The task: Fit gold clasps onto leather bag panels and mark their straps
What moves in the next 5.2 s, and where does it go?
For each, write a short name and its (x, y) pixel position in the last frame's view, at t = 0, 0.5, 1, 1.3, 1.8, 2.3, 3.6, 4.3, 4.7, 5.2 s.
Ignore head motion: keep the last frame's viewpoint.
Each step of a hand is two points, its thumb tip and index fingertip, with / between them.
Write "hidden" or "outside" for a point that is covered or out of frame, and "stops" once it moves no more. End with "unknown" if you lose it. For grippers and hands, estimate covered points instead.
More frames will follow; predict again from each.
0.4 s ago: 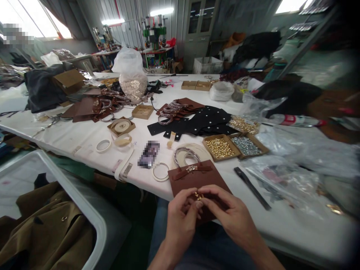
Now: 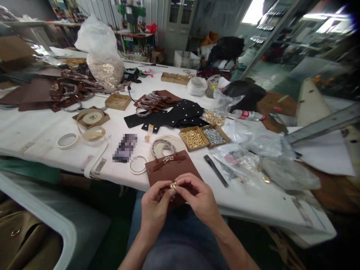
small gold clasp: (173, 185) (173, 190) (175, 193) (174, 193) (178, 195) (178, 194) (178, 193) (178, 192) stops
left hand: (172, 189)/(171, 185) (172, 193)/(175, 191) (172, 194)/(177, 194) (172, 195)/(177, 195) (175, 197)/(180, 199) (176, 198)/(180, 198) (176, 194)/(181, 195) (176, 193)/(180, 193) (176, 193)/(178, 196) (175, 197)/(177, 196)
right hand: (176, 186)/(177, 186) (179, 192)/(180, 195) (180, 196)/(180, 198) (180, 197)/(179, 198) (183, 198)/(183, 201) (184, 198)/(183, 201) (183, 192)/(180, 196) (182, 192)/(180, 193) (180, 196)/(180, 195) (182, 196)/(182, 195)

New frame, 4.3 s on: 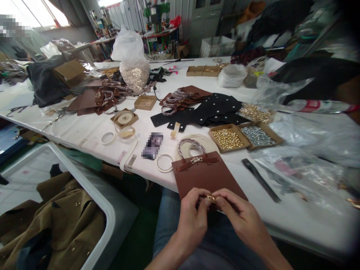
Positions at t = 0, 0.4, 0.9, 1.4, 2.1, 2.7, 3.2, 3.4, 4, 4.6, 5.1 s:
small gold clasp: (211, 199) (213, 199) (215, 201) (218, 203) (216, 204) (215, 207) (214, 207) (214, 207) (215, 205) (218, 193) (201, 179)
left hand: (209, 199)/(213, 200) (208, 199)/(211, 203) (208, 203)/(210, 203) (212, 205)/(217, 208) (215, 206)/(219, 207) (213, 207)/(217, 208) (211, 208)/(216, 210) (212, 209)/(216, 209) (212, 206)/(215, 206) (208, 199)/(209, 191) (190, 179)/(192, 171)
right hand: (216, 199)/(213, 200) (214, 203)/(214, 202) (217, 205)/(217, 203) (221, 208)/(219, 205) (221, 210)/(220, 207) (219, 212)/(218, 208) (218, 212)/(217, 209) (218, 212)/(217, 209) (219, 209)/(218, 207) (220, 198)/(218, 192) (203, 181)/(199, 177)

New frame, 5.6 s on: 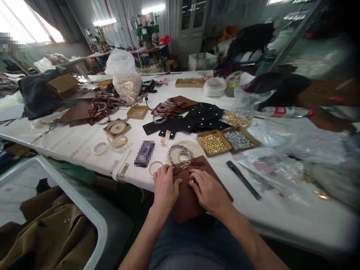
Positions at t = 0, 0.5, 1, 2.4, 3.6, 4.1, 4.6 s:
brown leather bag panel with handle and straps: (196, 187) (196, 186) (197, 188) (197, 191) (196, 192) (201, 196) (200, 194)
left hand: (178, 179)/(176, 169) (171, 176)/(174, 175) (169, 178)/(173, 175) (173, 172)/(169, 164) (174, 174)/(176, 169) (169, 173)/(170, 168) (168, 172)/(170, 168)
right hand: (193, 181)/(190, 179) (190, 182)/(190, 181) (191, 183)/(189, 182) (194, 180)/(192, 177) (207, 162)/(203, 163) (213, 166)/(210, 170) (213, 174)/(213, 173)

